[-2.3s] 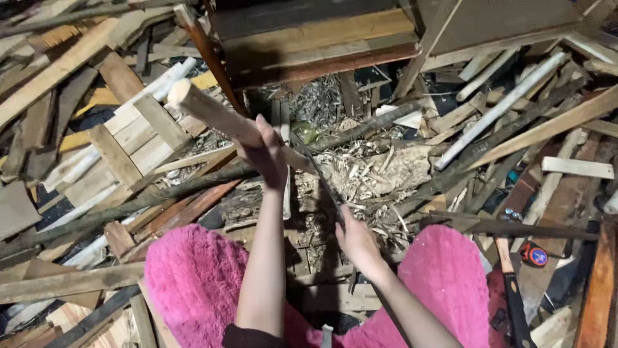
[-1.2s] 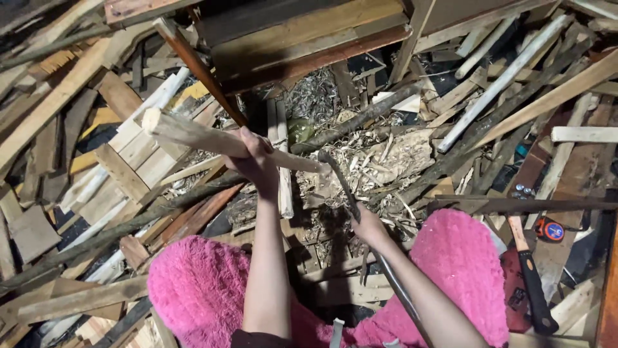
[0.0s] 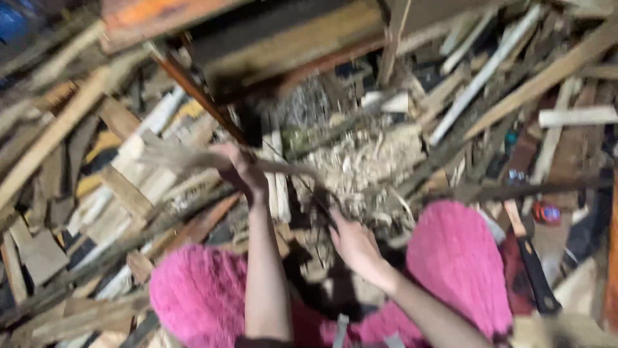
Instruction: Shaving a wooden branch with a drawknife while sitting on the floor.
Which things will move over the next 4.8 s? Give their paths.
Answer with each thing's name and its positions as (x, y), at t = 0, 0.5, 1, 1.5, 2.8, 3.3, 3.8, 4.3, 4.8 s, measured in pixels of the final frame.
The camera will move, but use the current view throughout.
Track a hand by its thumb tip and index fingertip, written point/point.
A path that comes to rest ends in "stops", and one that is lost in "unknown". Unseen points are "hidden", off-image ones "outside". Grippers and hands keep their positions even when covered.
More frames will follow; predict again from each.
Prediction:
pale peeled wooden stick: (232, 162) (229, 162) (231, 164) (226, 166) (241, 169) (232, 173) (231, 166) (239, 172) (242, 161)
long-handled hooked knife: (350, 237) (355, 232) (348, 236) (362, 231) (368, 238) (370, 240) (368, 238) (374, 249) (370, 238)
left hand: (228, 137)/(244, 153) (224, 140)/(238, 156) (232, 139)/(236, 154) (226, 145)/(231, 156) (248, 147)/(249, 161) (229, 151)/(231, 155) (241, 139)/(241, 150) (252, 156)/(256, 165) (238, 139)/(246, 148)
right hand: (333, 230)/(331, 216) (337, 225)/(341, 206) (335, 232)/(334, 214) (344, 226)/(343, 207) (349, 227)/(348, 213) (351, 228)/(347, 212) (349, 227)/(347, 212) (354, 228)/(356, 220) (349, 212)/(348, 214)

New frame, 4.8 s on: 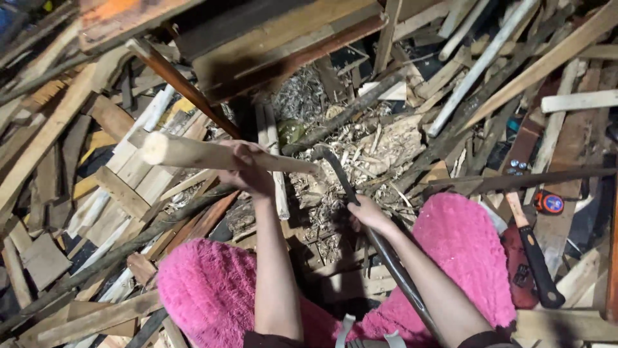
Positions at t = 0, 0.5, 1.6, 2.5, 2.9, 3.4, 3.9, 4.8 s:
pale peeled wooden stick: (239, 159) (238, 154) (241, 149) (237, 152) (244, 149) (219, 165) (226, 163) (230, 157)
long-handled hooked knife: (372, 232) (369, 232) (372, 237) (360, 235) (365, 232) (374, 244) (351, 237) (370, 233)
left hand: (235, 138)/(244, 147) (235, 137)/(249, 144) (230, 137)/(249, 133) (236, 145)/(256, 138) (238, 155)/(259, 141) (212, 156)/(230, 151) (227, 141)/(237, 150) (233, 126)/(223, 133)
right hand: (350, 206)/(349, 209) (345, 214)/(345, 212) (348, 214)/(349, 214) (338, 216)/(337, 220) (349, 217)/(345, 219) (354, 214)/(354, 221) (329, 216)/(329, 220) (349, 211)/(352, 213)

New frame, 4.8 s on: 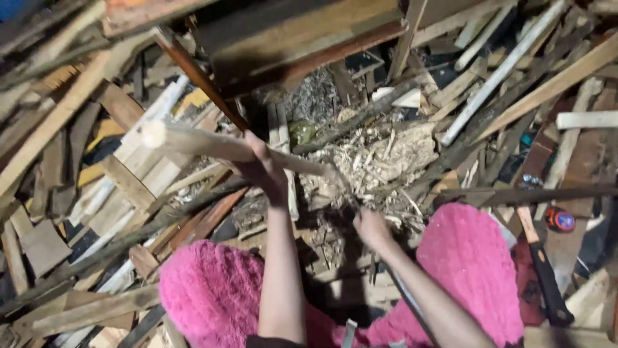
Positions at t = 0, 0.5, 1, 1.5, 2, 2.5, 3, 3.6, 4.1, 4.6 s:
pale peeled wooden stick: (241, 153) (250, 155) (235, 163) (227, 165) (228, 155) (228, 156) (228, 158) (243, 154) (226, 145) (242, 150)
long-handled hooked knife: (373, 240) (373, 242) (372, 242) (373, 242) (360, 240) (367, 238) (352, 240) (352, 237) (353, 228) (354, 236)
left hand: (248, 122)/(236, 128) (261, 133)/(219, 144) (242, 131)/(242, 137) (231, 144)/(245, 155) (243, 143)/(241, 148) (240, 138)/(239, 143) (235, 132)/(228, 140) (254, 136)/(265, 149) (242, 127)/(263, 150) (251, 131)/(270, 155)
right hand: (353, 216)/(356, 218) (352, 222)/(353, 223) (353, 221)/(355, 220) (351, 220)/(353, 222) (341, 225)/(343, 219) (346, 223)/(345, 221) (335, 221)/(335, 217) stops

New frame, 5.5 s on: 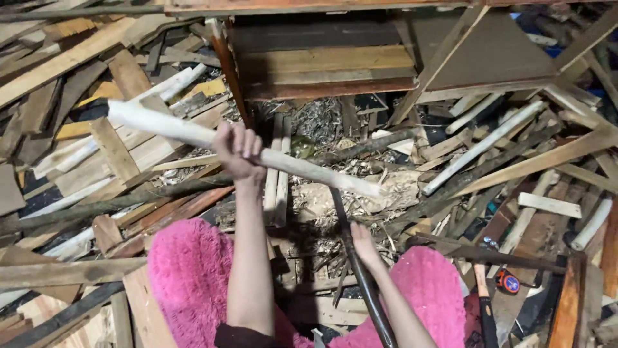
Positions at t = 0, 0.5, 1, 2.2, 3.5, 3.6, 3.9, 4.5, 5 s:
pale peeled wooden stick: (246, 151) (283, 176) (285, 169) (339, 175) (297, 182) (295, 176) (270, 143) (279, 174) (290, 205)
long-handled hooked knife: (355, 261) (348, 275) (348, 275) (348, 275) (348, 275) (348, 275) (357, 261) (375, 265) (377, 268)
left hand: (226, 126)/(229, 142) (213, 129)/(215, 143) (208, 126)/(224, 110) (321, 135)/(338, 114) (263, 120)/(283, 103) (268, 121)/(280, 102) (277, 122)/(258, 109) (274, 151)/(270, 162) (252, 182)/(250, 187)
right hand: (350, 222)/(343, 232) (400, 253)/(410, 217) (394, 265)/(394, 241) (331, 287)/(321, 278) (344, 246)/(319, 269) (346, 242)/(319, 262) (343, 249)/(357, 238) (392, 249)/(373, 276) (366, 236)/(354, 256)

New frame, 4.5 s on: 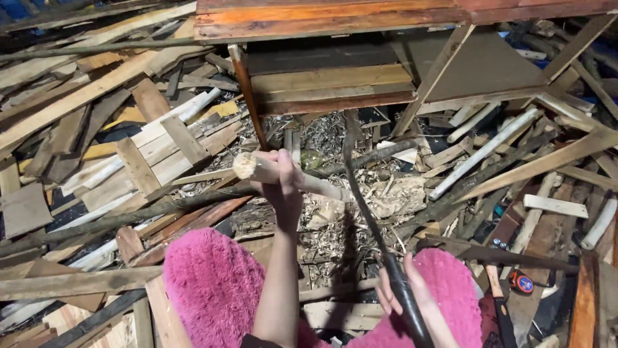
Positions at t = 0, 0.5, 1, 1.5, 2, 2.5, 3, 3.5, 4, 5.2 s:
pale peeled wooden stick: (295, 179) (307, 204) (315, 209) (311, 215) (308, 214) (299, 214) (303, 223) (306, 214) (303, 216) (303, 218)
long-handled hooked knife: (388, 256) (390, 257) (393, 252) (394, 239) (367, 248) (364, 242) (372, 249) (373, 253) (365, 250) (367, 251)
left hand: (290, 158)/(287, 168) (273, 183)/(270, 188) (281, 207)/(277, 217) (265, 223)/(265, 232) (263, 224)/(262, 236) (247, 223)/(250, 232) (268, 233)/(265, 243) (257, 247)/(278, 241) (252, 246)/(269, 244) (247, 250)/(264, 242)
right hand: (404, 253)/(387, 280) (377, 240)/(367, 260) (374, 246)/(361, 248) (364, 247)/(362, 258) (347, 269)/(344, 278) (353, 258)/(350, 267) (364, 256)/(360, 266) (361, 263)/(358, 271) stops

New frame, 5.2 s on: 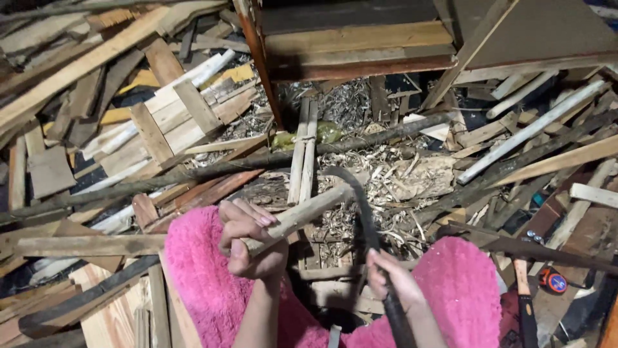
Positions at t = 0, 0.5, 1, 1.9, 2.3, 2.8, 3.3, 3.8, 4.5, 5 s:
pale peeled wooden stick: (304, 213) (294, 211) (292, 208) (297, 210) (307, 210) (310, 208) (312, 202) (321, 206) (322, 204) (321, 198)
long-handled hooked knife: (375, 253) (376, 250) (368, 251) (360, 251) (368, 251) (359, 258) (351, 278) (369, 267) (367, 259) (388, 243)
left hand: (239, 245)/(261, 235) (226, 248)/(250, 238) (264, 241)/(272, 233) (257, 235)/(275, 231) (260, 235)/(276, 233) (260, 235)/(246, 219) (262, 229)/(226, 200) (280, 236)/(246, 211) (283, 233)/(243, 212) (268, 219)/(280, 224)
right hand: (373, 254)/(372, 265) (372, 252)/(372, 265) (369, 254)/(365, 264) (362, 252)/(359, 263) (367, 252)/(364, 262) (361, 264)/(360, 276) (355, 282)/(353, 297) (370, 271)/(367, 284) (367, 267)/(364, 279) (382, 232)/(378, 243)

